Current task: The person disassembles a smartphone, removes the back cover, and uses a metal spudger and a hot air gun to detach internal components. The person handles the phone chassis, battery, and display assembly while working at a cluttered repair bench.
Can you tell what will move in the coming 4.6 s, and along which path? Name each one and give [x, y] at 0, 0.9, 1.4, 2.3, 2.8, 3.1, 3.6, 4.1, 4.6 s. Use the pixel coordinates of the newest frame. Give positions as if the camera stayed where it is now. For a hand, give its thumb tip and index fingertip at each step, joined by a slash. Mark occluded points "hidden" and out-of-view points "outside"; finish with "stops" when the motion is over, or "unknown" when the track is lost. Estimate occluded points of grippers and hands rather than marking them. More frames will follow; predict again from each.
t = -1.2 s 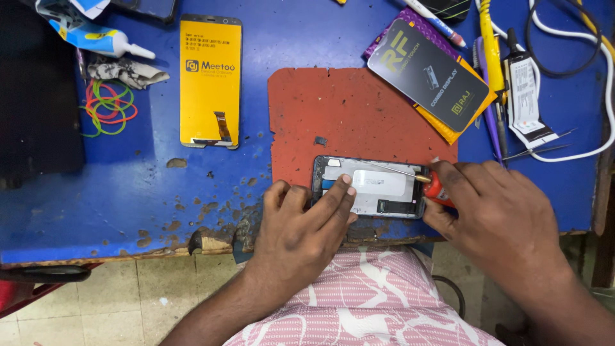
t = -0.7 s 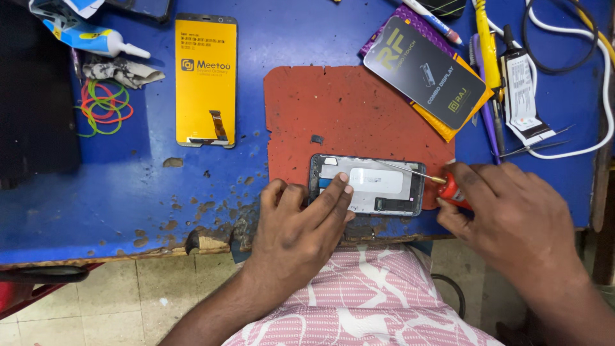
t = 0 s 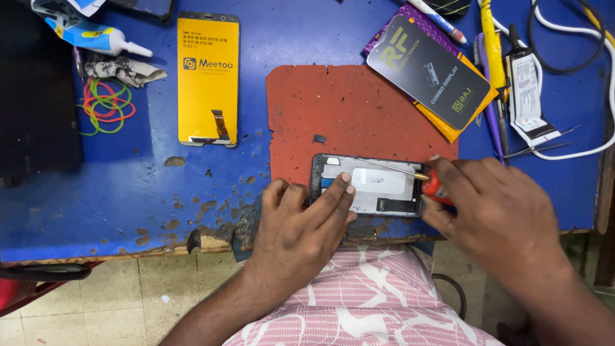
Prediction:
red rotary tool with thin metal tip: [434, 185] [426, 175] [461, 187] [468, 201] [458, 190] [438, 191] stops
open smartphone chassis: [368, 186] [366, 188] [371, 188] [367, 199] [364, 190] [362, 189] [358, 191] stops
left hand: [348, 219]/[348, 192] [348, 220]/[347, 193] [350, 219]/[344, 190] [324, 124]/[329, 116] [354, 216]/[366, 148] [366, 222]/[362, 176] [368, 225]/[365, 181] [368, 228]/[370, 176] [383, 233]/[377, 168]
right hand: [426, 203]/[435, 164] [415, 193]/[432, 153] [445, 203]/[439, 165] [474, 197]/[450, 158] [442, 209]/[464, 167] [427, 213]/[437, 170] [424, 205]/[438, 166] [420, 213]/[433, 172] [424, 213]/[438, 172]

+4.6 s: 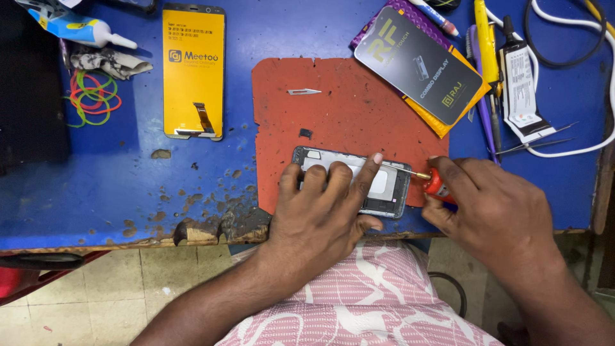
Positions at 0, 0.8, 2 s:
red rotary tool with thin metal tip: [436, 184] [453, 183] [429, 174]
left hand: [379, 223]/[372, 157] [397, 226]/[392, 153] [383, 221]/[371, 152]
right hand: [423, 204]/[438, 162] [439, 207]/[456, 162] [416, 191]/[432, 151]

